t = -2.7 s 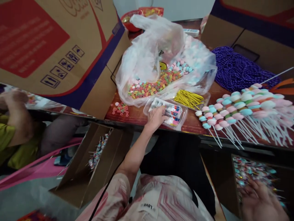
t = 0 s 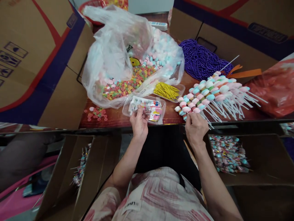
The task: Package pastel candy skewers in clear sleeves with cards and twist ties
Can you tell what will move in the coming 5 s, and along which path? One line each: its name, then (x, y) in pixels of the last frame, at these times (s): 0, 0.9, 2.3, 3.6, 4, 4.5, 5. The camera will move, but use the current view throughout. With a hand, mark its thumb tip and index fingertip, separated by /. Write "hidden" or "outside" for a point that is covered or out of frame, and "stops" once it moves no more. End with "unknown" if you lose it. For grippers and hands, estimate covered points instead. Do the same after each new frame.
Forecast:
pink and white candy skewer: (186, 107) (189, 105) (150, 115) (142, 115) (145, 116) (144, 117) (148, 116)
clear printed candy sleeve: (147, 114) (157, 102) (139, 109) (136, 108) (139, 111) (138, 111) (142, 110)
left hand: (142, 104)/(141, 109) (151, 92)/(151, 98) (136, 102)/(138, 105) (136, 104)/(141, 108) (135, 104)/(141, 110) (137, 105)/(139, 108) (140, 105)/(144, 109)
right hand: (191, 114)/(188, 118) (200, 109)/(198, 114) (162, 124)/(161, 127) (148, 125)/(150, 130) (154, 124)/(154, 128) (152, 127)/(151, 129) (156, 125)/(154, 127)

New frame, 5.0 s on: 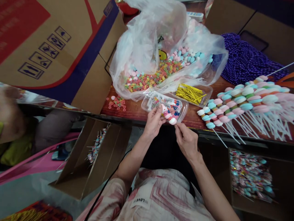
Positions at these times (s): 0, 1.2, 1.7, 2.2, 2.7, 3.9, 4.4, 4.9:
pink and white candy skewer: (169, 115) (169, 117) (170, 116) (169, 115) (169, 114) (182, 110) (192, 114) (188, 114)
clear printed candy sleeve: (163, 109) (165, 109) (166, 110) (166, 110) (167, 110) (181, 107) (191, 112) (188, 112)
left hand: (163, 103)/(165, 108) (164, 103)/(166, 105) (168, 108)/(171, 109) (166, 107)/(169, 109) (170, 109)/(172, 110) (194, 117)/(191, 116) (199, 113)/(200, 116) (195, 123)/(193, 121)
right hand: (175, 127)/(172, 128) (176, 127)/(175, 133) (175, 123)/(174, 130) (174, 127)/(173, 132) (173, 124)/(172, 131) (187, 122)/(188, 124) (198, 130)/(193, 125) (195, 130)/(188, 124)

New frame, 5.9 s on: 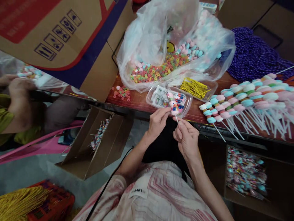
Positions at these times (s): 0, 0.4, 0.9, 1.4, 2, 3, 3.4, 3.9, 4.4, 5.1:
pink and white candy skewer: (173, 105) (171, 106) (169, 108) (165, 110) (163, 103) (162, 96) (162, 93) (170, 97) (172, 101) (174, 107)
clear printed candy sleeve: (173, 104) (170, 105) (169, 108) (165, 110) (163, 104) (162, 96) (162, 93) (170, 97) (172, 101) (174, 107)
gold twist tie: hidden hidden hidden hidden hidden hidden hidden (164, 108) (161, 109) (166, 118)
left hand: (168, 113)/(172, 111) (169, 115)/(171, 116) (165, 112)/(168, 116) (170, 111)/(172, 114) (168, 114)/(171, 116) (161, 104)/(159, 108) (161, 101)/(159, 103) (166, 109)/(163, 108) (165, 107)/(163, 112) (167, 116)/(168, 115)
right hand: (178, 120)/(174, 117) (178, 121)/(174, 118) (174, 123)/(172, 119) (170, 132)/(167, 130) (164, 128)/(163, 136) (208, 91)/(205, 91) (215, 85)/(213, 90) (164, 109)/(168, 114) (166, 112)/(168, 116) (167, 114)/(169, 117)

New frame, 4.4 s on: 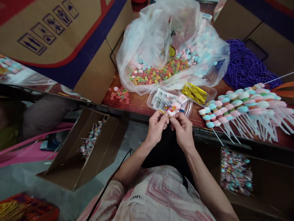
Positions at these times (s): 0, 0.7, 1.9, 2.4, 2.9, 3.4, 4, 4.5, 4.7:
pink and white candy skewer: (176, 107) (178, 113) (181, 122) (232, 144) hidden hidden hidden hidden hidden
clear printed candy sleeve: (176, 107) (178, 113) (181, 121) (234, 143) hidden hidden hidden hidden hidden
gold twist tie: (165, 114) (169, 123) (178, 131) (218, 154) hidden hidden hidden hidden hidden
left hand: (170, 113)/(167, 117) (172, 122)/(171, 120) (174, 125)/(177, 137) (192, 128)/(192, 130) (171, 109)/(169, 107) (173, 109)/(173, 110) (179, 124)/(176, 126) (181, 122)/(175, 124) (178, 121)/(175, 126)
right hand: (170, 117)/(171, 121) (171, 120)/(172, 122) (183, 131)/(180, 133) (216, 156)/(215, 157) (210, 143)/(209, 141) (188, 125)/(188, 122) (184, 127)/(183, 126) (188, 126)/(188, 133) (193, 127)/(189, 138)

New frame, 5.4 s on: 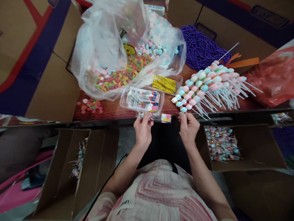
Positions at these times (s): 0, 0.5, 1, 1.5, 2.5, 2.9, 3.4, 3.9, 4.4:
clear printed candy sleeve: (154, 117) (143, 110) (141, 111) (137, 111) (129, 110) (128, 110) (125, 109) (127, 107) (125, 108)
blue and white candy skewer: (179, 105) (177, 105) (162, 117) (153, 117) (142, 120) (141, 121) (139, 120) stops
left hand: (149, 111)/(147, 115) (136, 106)/(138, 111) (132, 106)/(133, 107) (130, 105)/(131, 105) (131, 109)/(136, 110) (131, 109)/(136, 110) (127, 109)/(133, 110) (129, 109)/(137, 112) (128, 108)/(134, 111)
right hand: (181, 113)/(179, 120) (187, 115)/(184, 116) (176, 122)/(173, 123) (166, 124)/(164, 127) (152, 130)/(150, 131) (151, 131)/(149, 132) (148, 130)/(145, 133) stops

